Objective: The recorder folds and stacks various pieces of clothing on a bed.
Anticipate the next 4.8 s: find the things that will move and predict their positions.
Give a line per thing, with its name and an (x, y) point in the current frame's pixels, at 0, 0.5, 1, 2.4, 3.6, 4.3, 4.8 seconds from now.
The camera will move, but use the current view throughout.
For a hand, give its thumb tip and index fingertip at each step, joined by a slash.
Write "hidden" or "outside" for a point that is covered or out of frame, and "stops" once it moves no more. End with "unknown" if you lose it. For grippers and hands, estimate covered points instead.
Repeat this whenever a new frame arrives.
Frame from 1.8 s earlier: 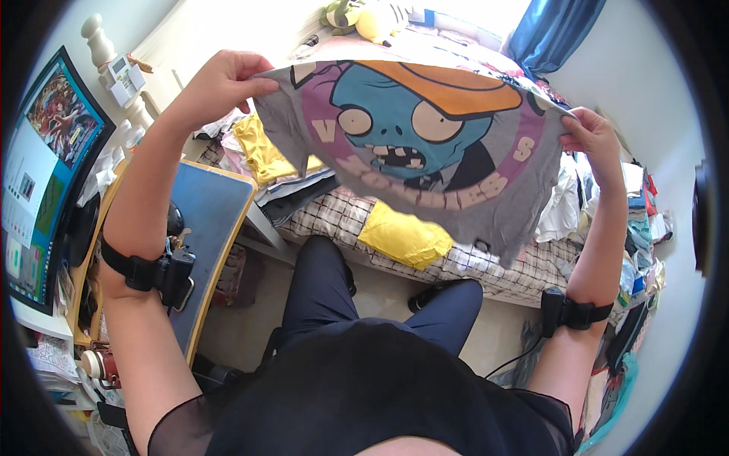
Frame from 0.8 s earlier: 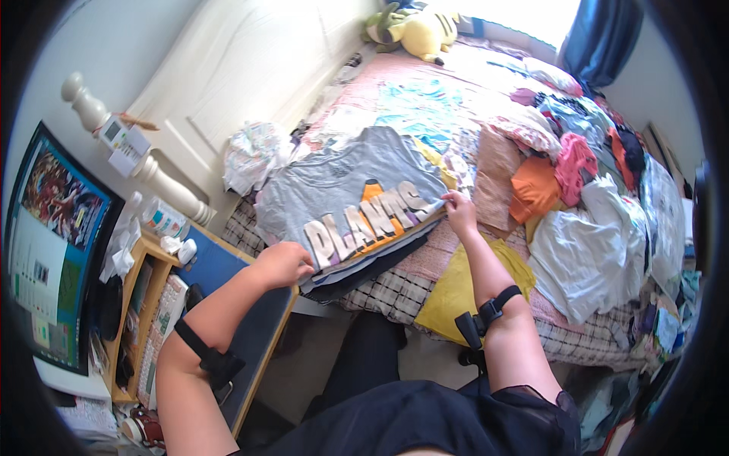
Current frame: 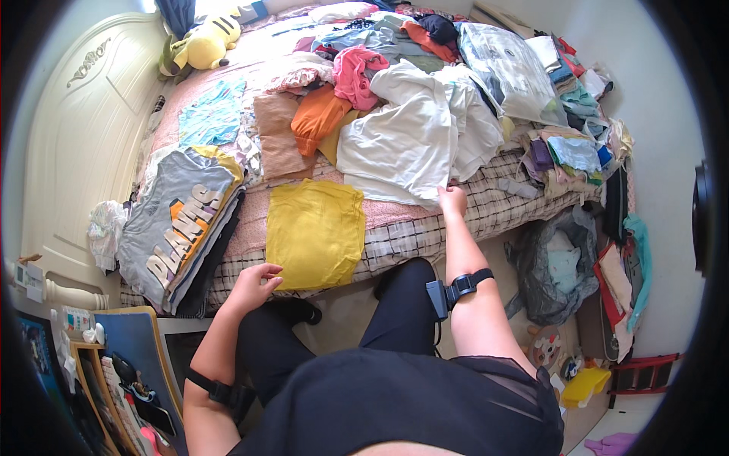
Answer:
white T-shirt with blue cartoon print: (399, 142) (426, 145) (347, 92) (345, 361) (336, 322) (326, 290) (331, 282)
left hand: (279, 279)/(277, 269) (330, 208)/(317, 170) (314, 21)/(310, 8) (142, 271)/(147, 261) (263, 344)/(265, 348) (186, 243)/(189, 232) (268, 335)/(259, 330)
right hand: (436, 189)/(447, 191) (364, 133)/(369, 133) (400, 138)/(446, 96) (470, 350)/(474, 322) (428, 334)/(434, 338) (451, 188)/(442, 176) (415, 305)/(420, 295)

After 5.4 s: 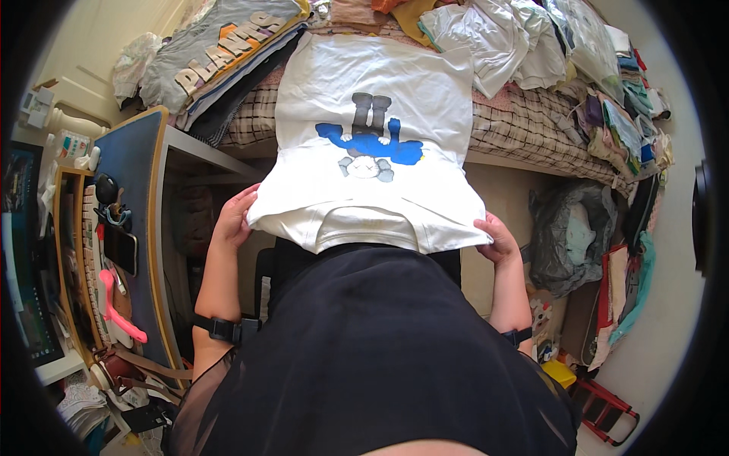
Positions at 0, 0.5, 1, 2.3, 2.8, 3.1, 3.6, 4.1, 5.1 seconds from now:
white T-shirt with blue cartoon print: (370, 142) (371, 148) (370, 147) (370, 146) (371, 146) (372, 150) (372, 148) (370, 149) (392, 29)
left hand: (257, 195)/(263, 186) (270, 219)/(274, 218) (271, 219)/(275, 219) (272, 219)/(281, 219) (276, 208)/(268, 198) (328, 222)/(324, 207) (218, 192)/(226, 187) (271, 143)/(267, 142) (130, 31)/(138, 27)
right hand: (474, 221)/(465, 210) (458, 251)/(454, 243) (457, 249)/(452, 243) (463, 252)/(457, 249) (463, 218)/(470, 209) (414, 226)/(420, 211) (507, 216)/(504, 214) (474, 166)/(471, 168) (632, 85)/(621, 72)

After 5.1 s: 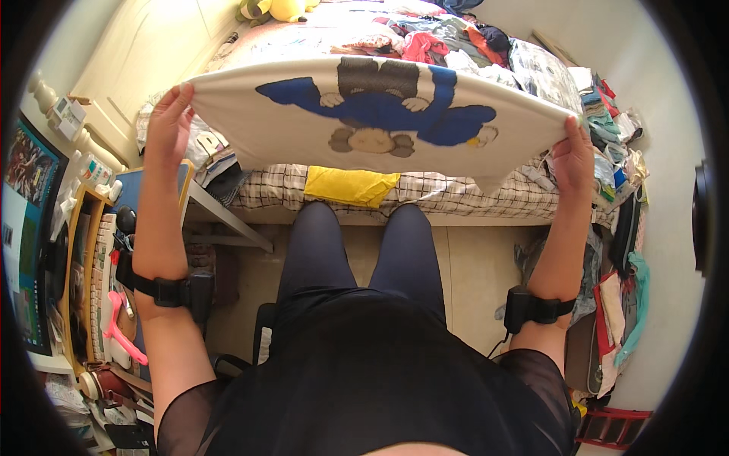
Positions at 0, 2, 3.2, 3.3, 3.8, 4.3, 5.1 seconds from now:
white T-shirt with blue cartoon print: (376, 114) (374, 172) (379, 148) (374, 169) (368, 195) (370, 191) (372, 187)
left hand: (182, 87)/(187, 87) (277, 96)/(274, 89) (243, 167)/(249, 158) (254, 202)/(263, 191) (286, 234)/(286, 235) (273, 213)/(273, 214) (263, 205)/(262, 211)
right hand: (570, 118)/(560, 111) (515, 116)/(512, 113) (510, 187)/(509, 171) (492, 214)/(492, 204) (448, 248)/(444, 250) (474, 227)/(472, 227) (489, 223)/(492, 220)

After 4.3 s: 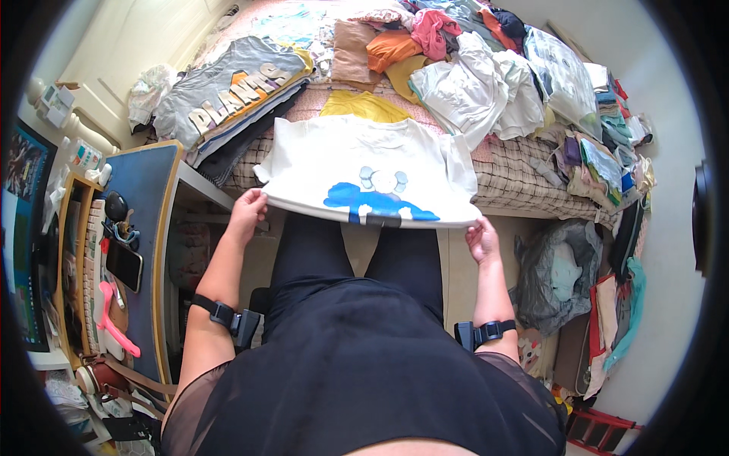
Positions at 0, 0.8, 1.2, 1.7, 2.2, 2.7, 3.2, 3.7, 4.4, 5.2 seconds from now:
white T-shirt with blue cartoon print: (370, 173) (373, 172) (384, 159) (384, 129) (379, 118) (370, 138) (369, 138) (355, 141) (328, 136) (341, 130)
left hand: (266, 196)/(267, 196) (256, 188)/(254, 194) (181, 94)/(186, 75) (225, 69)/(222, 64) (264, 150)/(265, 149) (312, 182)/(318, 177) (298, 185)/(305, 182) (283, 154)/(265, 149) (292, 159)/(288, 154) (310, 178)/(313, 164)
right hand: (478, 218)/(475, 217) (494, 217)/(498, 213) (585, 157)/(589, 134) (550, 120)/(557, 119) (489, 178)/(491, 179) (401, 199)/(402, 190) (403, 196)/(401, 194) (354, 161)/(349, 160) (318, 103)/(318, 96) (390, 145)/(380, 127)

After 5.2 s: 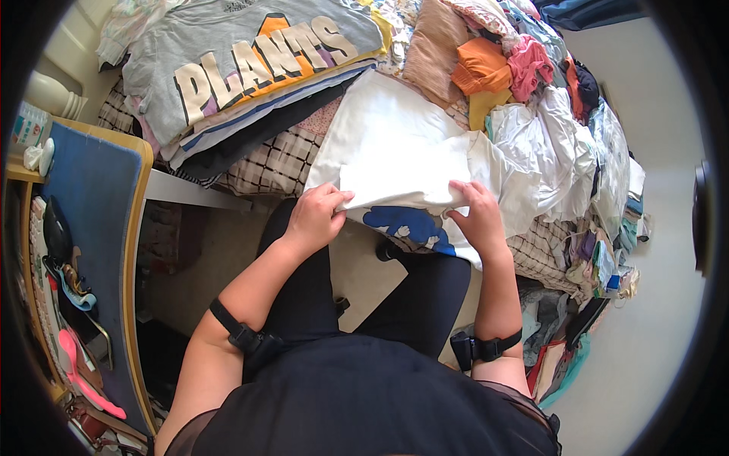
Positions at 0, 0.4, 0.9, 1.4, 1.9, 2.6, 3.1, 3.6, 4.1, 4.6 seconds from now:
white T-shirt with blue cartoon print: (404, 165) (405, 163) (407, 161) (409, 167) (415, 172) (410, 165) (396, 167) (414, 172) (433, 183) (435, 187)
left hand: (341, 213)/(351, 195) (338, 198)/(352, 173) (332, 192)/(334, 185) (405, 177)/(409, 171) (421, 181)/(423, 173) (381, 222)/(386, 194) (345, 172)/(346, 175) (325, 180)/(316, 178) (301, 169)/(297, 163) (483, 171)/(491, 167)
right hand: (456, 211)/(455, 185) (470, 196)/(465, 177) (476, 171)/(470, 163) (469, 237)/(467, 229) (466, 242)/(463, 236) (473, 187)/(471, 177) (388, 100)/(401, 72) (337, 139)/(353, 108) (421, 154)/(424, 140) (480, 247)/(485, 246)

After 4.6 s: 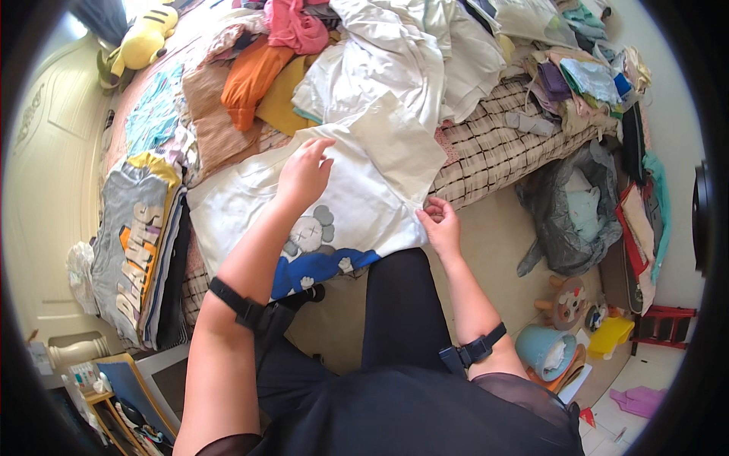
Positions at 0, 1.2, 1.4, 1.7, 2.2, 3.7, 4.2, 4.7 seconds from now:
white T-shirt with blue cartoon print: (325, 205) (319, 204) (314, 203) (315, 203) (309, 208) (304, 208) stops
left hand: (325, 162)/(329, 148) (283, 272)/(276, 266) (287, 284)/(291, 260) (276, 292)/(284, 276) (280, 308)/(288, 302) (273, 216)/(260, 192) (229, 240)/(213, 221) (227, 249)/(206, 230)
right hand: (419, 211)/(431, 201) (394, 241)/(394, 222) (397, 260)/(392, 239) (397, 263)/(394, 249) (313, 287)/(300, 258) (396, 197)/(406, 188) (347, 191)/(344, 158) (380, 189)/(382, 161)

